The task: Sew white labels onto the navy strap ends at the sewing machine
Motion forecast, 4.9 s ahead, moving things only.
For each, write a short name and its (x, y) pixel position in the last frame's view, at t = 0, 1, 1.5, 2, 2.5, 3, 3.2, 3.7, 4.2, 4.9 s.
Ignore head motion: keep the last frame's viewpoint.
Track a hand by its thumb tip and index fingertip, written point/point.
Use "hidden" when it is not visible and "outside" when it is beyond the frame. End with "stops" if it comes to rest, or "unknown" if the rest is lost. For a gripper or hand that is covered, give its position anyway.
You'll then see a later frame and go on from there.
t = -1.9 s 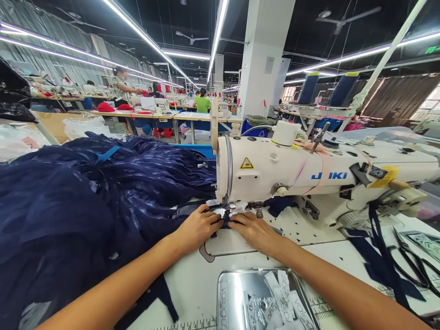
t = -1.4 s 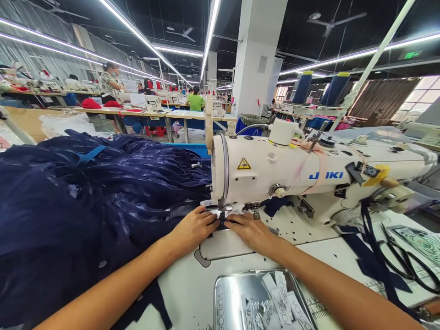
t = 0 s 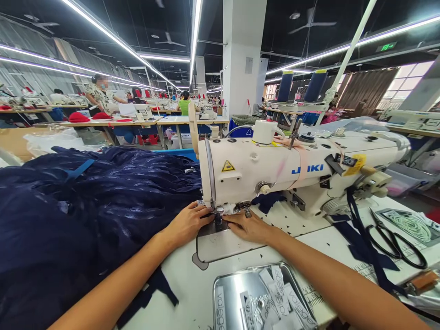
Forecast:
navy garment strap: (217, 218) (217, 220) (218, 221) (218, 221) (218, 220) (208, 212) (208, 214) (209, 219) (207, 227) (210, 226)
white label: hidden hidden hidden hidden hidden (195, 205) (191, 208) (190, 216) (191, 241) (202, 231)
left hand: (205, 221)/(214, 220) (207, 225)/(212, 220) (207, 224)/(213, 218) (208, 222)/(213, 217) (209, 218)/(212, 216) (202, 220)/(198, 221) (199, 221)/(196, 220) (190, 231)/(200, 224) (200, 235)/(196, 241) (212, 229)/(207, 233)
right hand: (230, 224)/(221, 219) (239, 231)/(237, 237) (238, 233)/(234, 237) (237, 233)/(233, 237) (235, 232)/(230, 234) (233, 218)/(225, 217) (234, 219)/(226, 218) (236, 218)/(231, 220) (222, 243)/(214, 247) (222, 232)/(207, 229)

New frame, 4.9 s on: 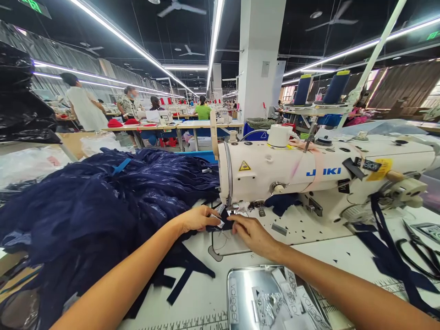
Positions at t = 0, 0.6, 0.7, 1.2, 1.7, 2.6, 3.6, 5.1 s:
navy garment strap: (225, 220) (223, 220) (223, 220) (223, 219) (217, 210) hidden hidden hidden
navy garment strap: (191, 263) (191, 263) (191, 263) (191, 263) (191, 263) (191, 263) (228, 261) (233, 240)
small gray bar: (279, 229) (277, 228) (285, 222) hidden hidden hidden (294, 222) (294, 222)
left hand: (227, 223)/(222, 226) (222, 220)/(220, 219) (222, 219)/(220, 219) (220, 218)/(220, 220) (211, 226)/(215, 220) (199, 235)/(205, 233) (225, 266)/(226, 272) (244, 239)/(239, 246)
right hand: (236, 227)/(223, 223) (281, 235)/(272, 234) (290, 234)/(281, 233) (289, 232)/(282, 234) (287, 236)/(281, 233) (287, 235)/(280, 233) (185, 199)/(189, 193) (302, 260)/(307, 267)

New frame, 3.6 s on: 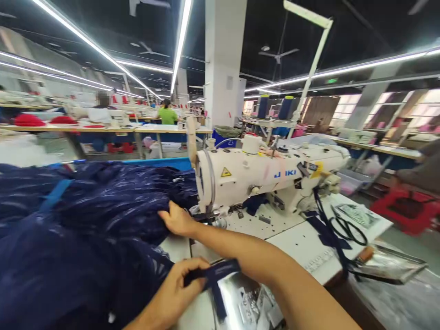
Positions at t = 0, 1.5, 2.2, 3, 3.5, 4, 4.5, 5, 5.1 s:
navy garment strap: (217, 272) (222, 249) (215, 260) (218, 245) (224, 242) (218, 249) (217, 250) (222, 244) (222, 244)
white label: hidden (278, 239) (224, 246) (218, 239) (217, 240) stops
small navy fabric tab: hidden hidden hidden (257, 206) (247, 202) (233, 224) (228, 239) stops
left hand: (213, 278)/(213, 286) (229, 245)/(224, 254) (228, 244)/(225, 253) (217, 242)/(217, 251) (218, 245)/(216, 252) (214, 254)/(212, 260) (211, 255)/(210, 262) (213, 252)/(215, 257) (215, 252)/(215, 258)
right hand: (158, 214)/(161, 207) (280, 252)/(284, 257) (226, 238)/(232, 241) (262, 207)/(256, 205) (255, 204)/(249, 203) (234, 243)/(224, 245) (229, 239)/(232, 244) (223, 238)/(227, 245) (223, 238)/(227, 246)

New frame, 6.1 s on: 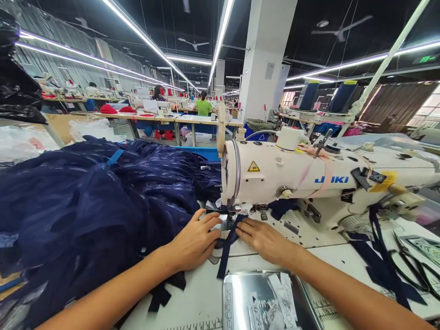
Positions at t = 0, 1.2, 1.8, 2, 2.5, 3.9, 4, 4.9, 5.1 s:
navy garment strap: (232, 235) (230, 230) (233, 226) (233, 225) (228, 224) (230, 220) (231, 220) (230, 219) (235, 219)
left hand: (216, 241)/(218, 241) (229, 241)/(235, 229) (231, 235)/(234, 224) (226, 236)/(230, 233) (218, 225)/(223, 223) (214, 236)/(230, 229) (214, 235)/(230, 228) (215, 222)/(222, 215) (216, 220)/(225, 216)
right hand: (248, 237)/(237, 233) (248, 229)/(234, 223) (247, 223)/(232, 219) (246, 223)/(233, 217) (237, 237)/(231, 228) (241, 234)/(233, 229) (240, 234)/(233, 228) (243, 228)/(244, 223) (255, 236)/(250, 235)

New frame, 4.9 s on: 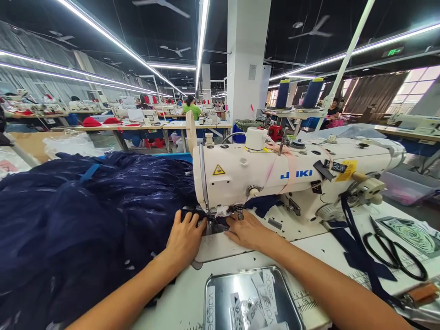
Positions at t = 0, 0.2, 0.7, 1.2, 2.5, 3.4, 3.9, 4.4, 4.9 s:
left hand: (199, 229)/(207, 220) (200, 226)/(210, 220) (201, 224)/(211, 219) (204, 220)/(210, 219) (204, 221)/(209, 222) (204, 222)/(211, 223) (204, 222)/(210, 222) (204, 222)/(209, 223) (167, 262)/(170, 259)
right hand: (227, 232)/(229, 226) (239, 238)/(235, 237) (235, 236)/(232, 242) (230, 237)/(227, 241) (223, 213)/(227, 219) (227, 213)/(229, 220) (226, 216)/(231, 222) (220, 213)/(220, 216) (235, 239)/(228, 236)

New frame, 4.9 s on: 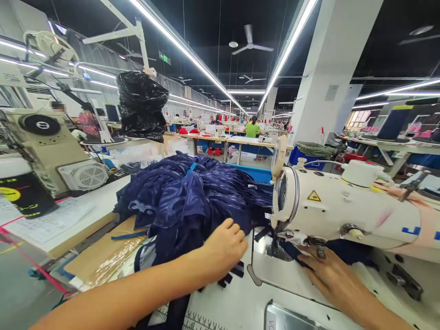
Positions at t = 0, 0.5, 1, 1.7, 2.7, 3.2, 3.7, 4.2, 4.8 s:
navy garment strap: hidden (246, 270) (272, 265) (274, 284) (271, 260) (277, 261) (275, 260) (270, 254) (263, 243)
white label: hidden hidden hidden hidden outside (343, 299) (335, 286) (336, 292) (267, 252)
left hand: (236, 253)/(239, 251) (220, 254)/(213, 271) (265, 267)/(260, 263) (263, 255)/(265, 267) (283, 263)/(276, 264) (288, 266)/(280, 271) (286, 265)/(279, 270) (280, 255)/(276, 262) (276, 248)/(270, 254)
right hand: (304, 268)/(293, 261) (234, 243)/(229, 230) (242, 212)/(244, 204) outside outside (348, 295)/(355, 304) (349, 297)/(344, 290) (339, 279)/(339, 287) (277, 245)/(280, 251)

